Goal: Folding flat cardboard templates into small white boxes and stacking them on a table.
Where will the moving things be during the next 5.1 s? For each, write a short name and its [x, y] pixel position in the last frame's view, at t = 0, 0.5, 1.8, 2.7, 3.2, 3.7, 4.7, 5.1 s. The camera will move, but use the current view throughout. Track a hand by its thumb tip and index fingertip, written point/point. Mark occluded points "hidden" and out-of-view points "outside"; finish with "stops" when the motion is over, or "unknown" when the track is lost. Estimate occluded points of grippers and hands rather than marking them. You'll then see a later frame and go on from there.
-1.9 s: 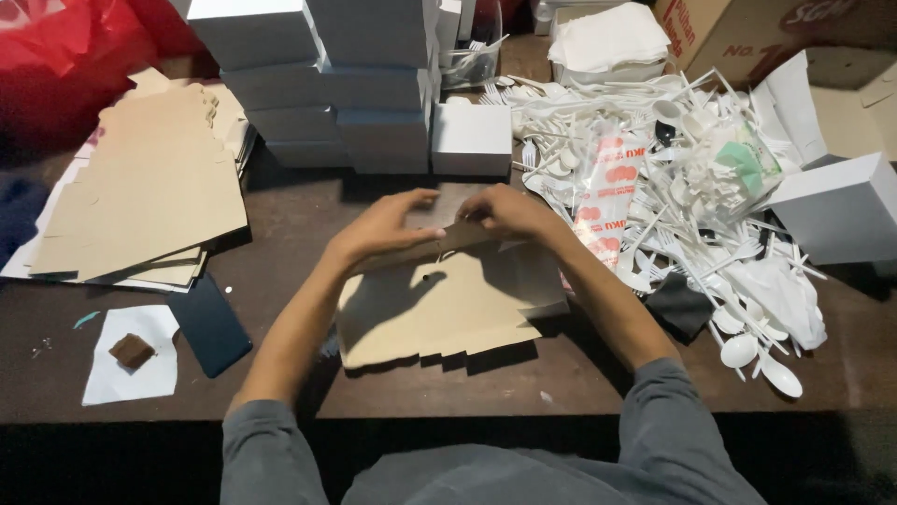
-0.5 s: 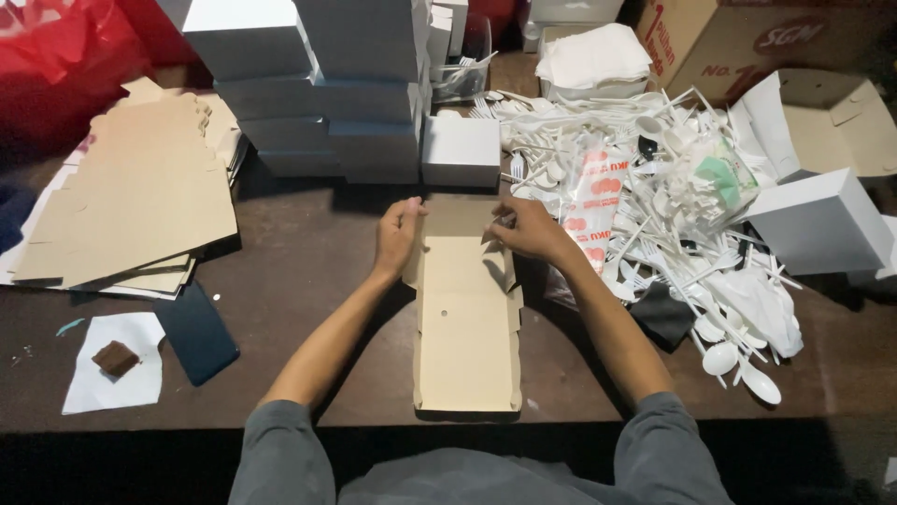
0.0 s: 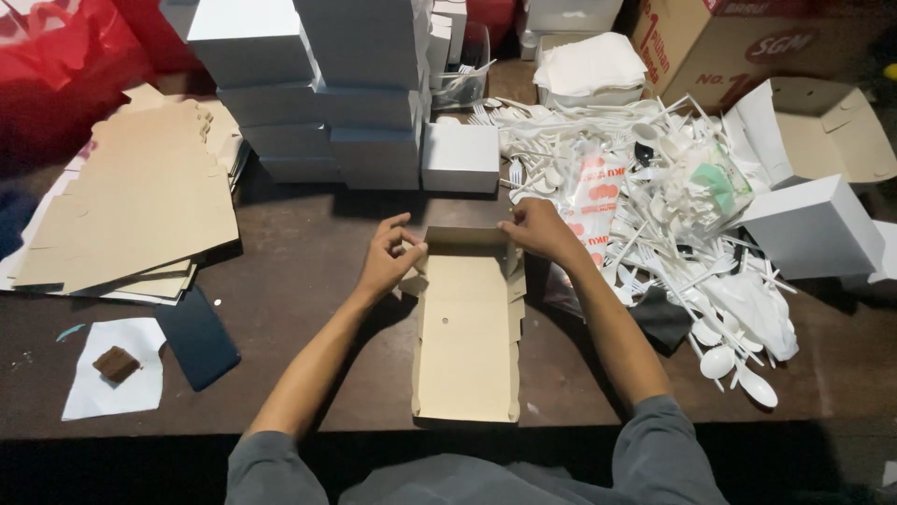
cardboard box template, white outside and tan inside: [465, 323] [463, 327] [464, 276] [480, 238] [477, 236] [487, 237] [501, 247] [465, 232]
left hand: [423, 247]/[417, 245] [436, 245]/[418, 233] [426, 186]/[430, 188] [457, 149]/[458, 157] [459, 153]/[457, 158] [472, 157]/[464, 157] [449, 156]/[443, 165] [408, 143]/[400, 153]
right hand: [502, 228]/[516, 230] [497, 233]/[495, 224] [446, 182]/[443, 184] [478, 150]/[472, 153] [479, 148]/[476, 159] [476, 145]/[478, 158] [463, 164]/[461, 166] [521, 141]/[534, 133]

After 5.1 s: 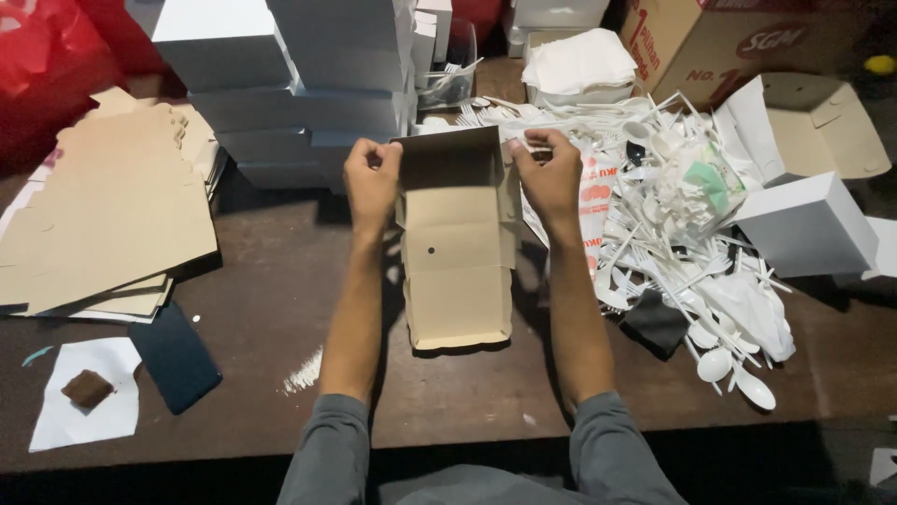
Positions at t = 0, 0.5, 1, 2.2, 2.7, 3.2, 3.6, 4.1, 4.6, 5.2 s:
cardboard box template, white outside and tan inside: [457, 238] [455, 228] [451, 234] [458, 245] [446, 251] [461, 243] [462, 231] [430, 290] stops
left hand: [394, 147]/[386, 158] [392, 135]/[390, 141] [457, 151]/[464, 157] [458, 154]/[467, 161] [469, 164]/[469, 160] [483, 200]/[492, 174] [407, 190]/[391, 171] [406, 270]/[395, 252] [324, 308]/[307, 286] [357, 214]/[359, 207]
right hand: [513, 144]/[526, 135] [513, 149]/[507, 150] [504, 144]/[502, 149] [481, 158]/[485, 164] [480, 156]/[482, 164] [520, 150]/[521, 154] [538, 163]/[542, 156] [518, 245]/[524, 250] [481, 236]/[490, 202] [466, 276]/[485, 271]

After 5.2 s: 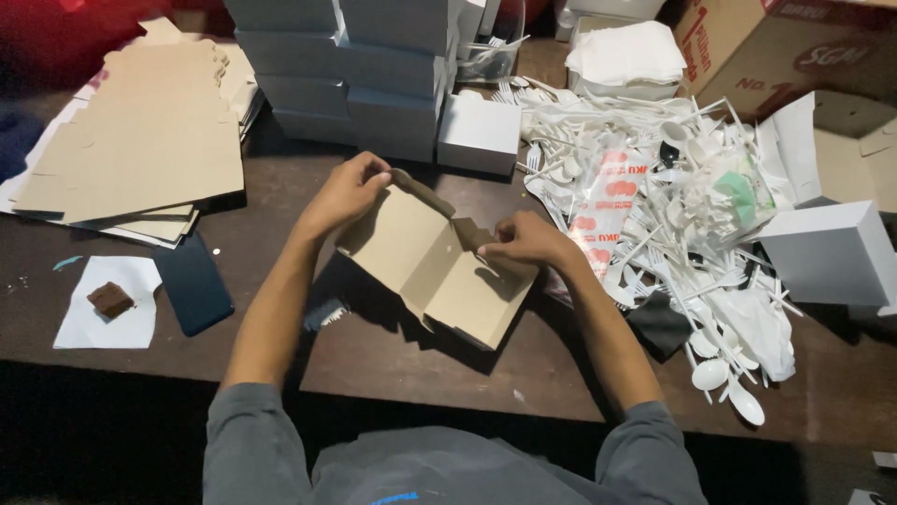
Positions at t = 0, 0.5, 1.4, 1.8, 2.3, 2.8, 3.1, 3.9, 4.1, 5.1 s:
cardboard box template, white outside and tan inside: [440, 262] [457, 271] [470, 242] [483, 240] [483, 236] [484, 228] [483, 234] [484, 232] [477, 222] [495, 177]
left hand: [386, 174]/[388, 168] [433, 204]/[432, 197] [475, 227]/[473, 221] [444, 225]/[452, 213] [456, 201]/[458, 197] [441, 213]/[440, 205] [438, 214]/[448, 201] [430, 211]/[433, 212] [422, 208]/[425, 212] [437, 171]/[443, 174]
right hand: [483, 252]/[503, 251] [476, 256]/[471, 204] [488, 227]/[489, 222] [498, 222]/[501, 220] [512, 212]/[510, 209] [516, 196]/[527, 179] [462, 213]/[447, 177] [461, 180]/[470, 168] [444, 195]/[451, 186] [464, 169]/[455, 163]

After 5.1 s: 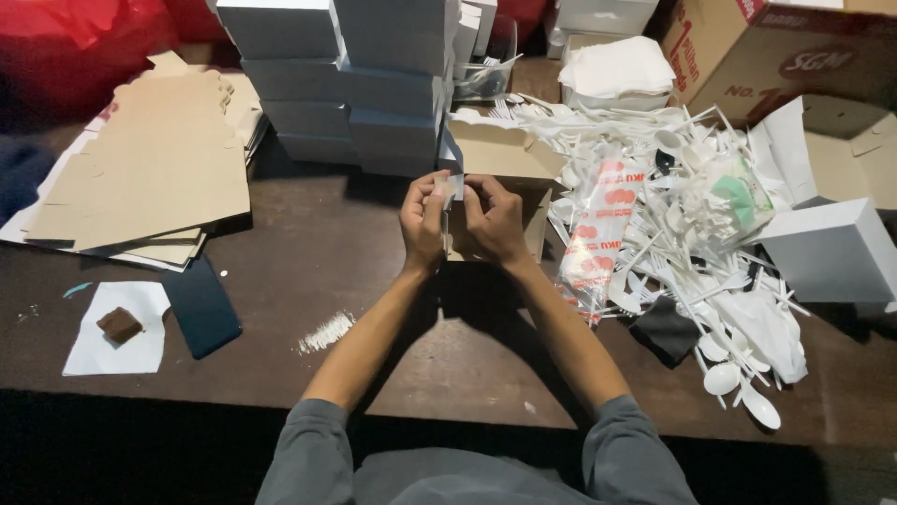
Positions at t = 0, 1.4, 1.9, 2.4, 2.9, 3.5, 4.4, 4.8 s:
cardboard box template, white outside and tan inside: [496, 194] [498, 199] [496, 227] [470, 236] [443, 234] [440, 237] [447, 213] [428, 216]
left hand: [440, 190]/[446, 192] [458, 194]/[455, 178] [454, 218]/[433, 185] [427, 228]/[426, 187] [404, 224]/[396, 194] [496, 221]/[486, 232] [491, 168]/[479, 195] [453, 165]/[453, 179]
right hand: [466, 187]/[457, 181] [462, 197]/[459, 205] [465, 221]/[466, 231] [481, 216]/[487, 218] [489, 235]/[511, 241] [484, 245]/[494, 228] [488, 216]/[498, 170] [479, 219]/[471, 189]

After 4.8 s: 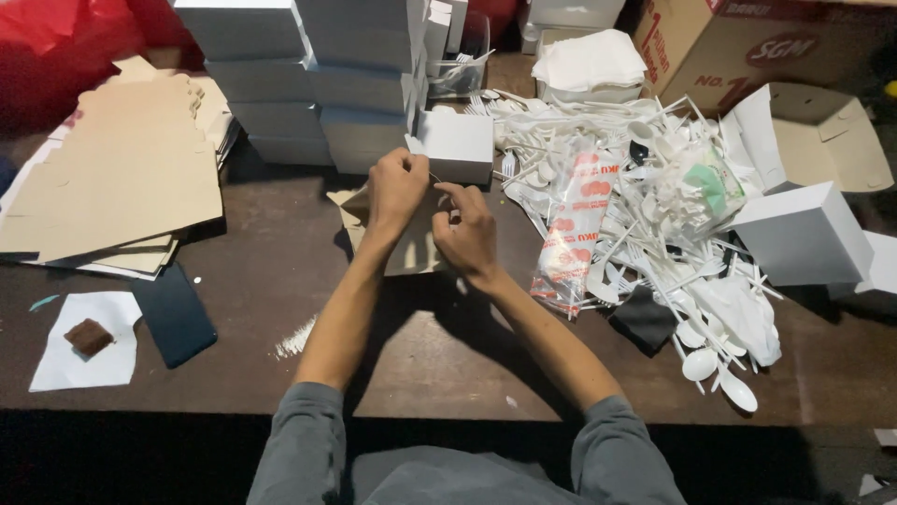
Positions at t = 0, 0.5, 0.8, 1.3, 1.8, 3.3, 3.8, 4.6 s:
cardboard box template, white outside and tan inside: [395, 215] [396, 214] [411, 211] [424, 189] [435, 192] [433, 189] [425, 187] [445, 183]
left hand: [418, 162]/[420, 176] [409, 168]/[408, 182] [431, 198]/[430, 192] [444, 184]/[442, 184] [449, 190]/[448, 186] [445, 196]/[433, 190] [446, 198]/[428, 194] [442, 190]/[435, 164]
right hand: [447, 215]/[437, 186] [456, 201]/[443, 190] [463, 191]/[457, 174] [465, 178]/[462, 165] [468, 179]/[463, 164] [455, 174]/[449, 166] [451, 173]/[447, 168] [463, 172]/[481, 152]

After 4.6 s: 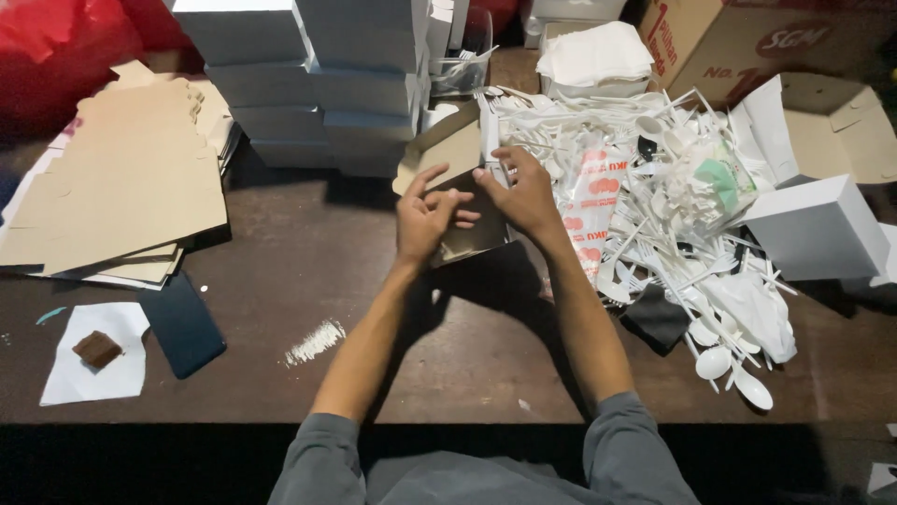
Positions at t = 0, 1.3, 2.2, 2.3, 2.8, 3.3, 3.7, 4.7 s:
cardboard box template, white outside and tan inside: [455, 184] [452, 249] [455, 258] [457, 257] [454, 247] [459, 261] [455, 256] [452, 251]
left hand: [454, 192]/[445, 165] [431, 232]/[426, 233] [413, 210]/[390, 201] [407, 223]/[390, 198] [411, 212]/[379, 164] [408, 247]/[415, 218] [398, 266]/[417, 251] [443, 279]/[429, 234]
right hand: [474, 172]/[492, 152] [467, 230]/[473, 229] [489, 213]/[494, 208] [503, 198]/[512, 196] [511, 217]/[528, 169] [513, 237]/[500, 204] [517, 258]/[492, 239] [497, 282]/[496, 220]

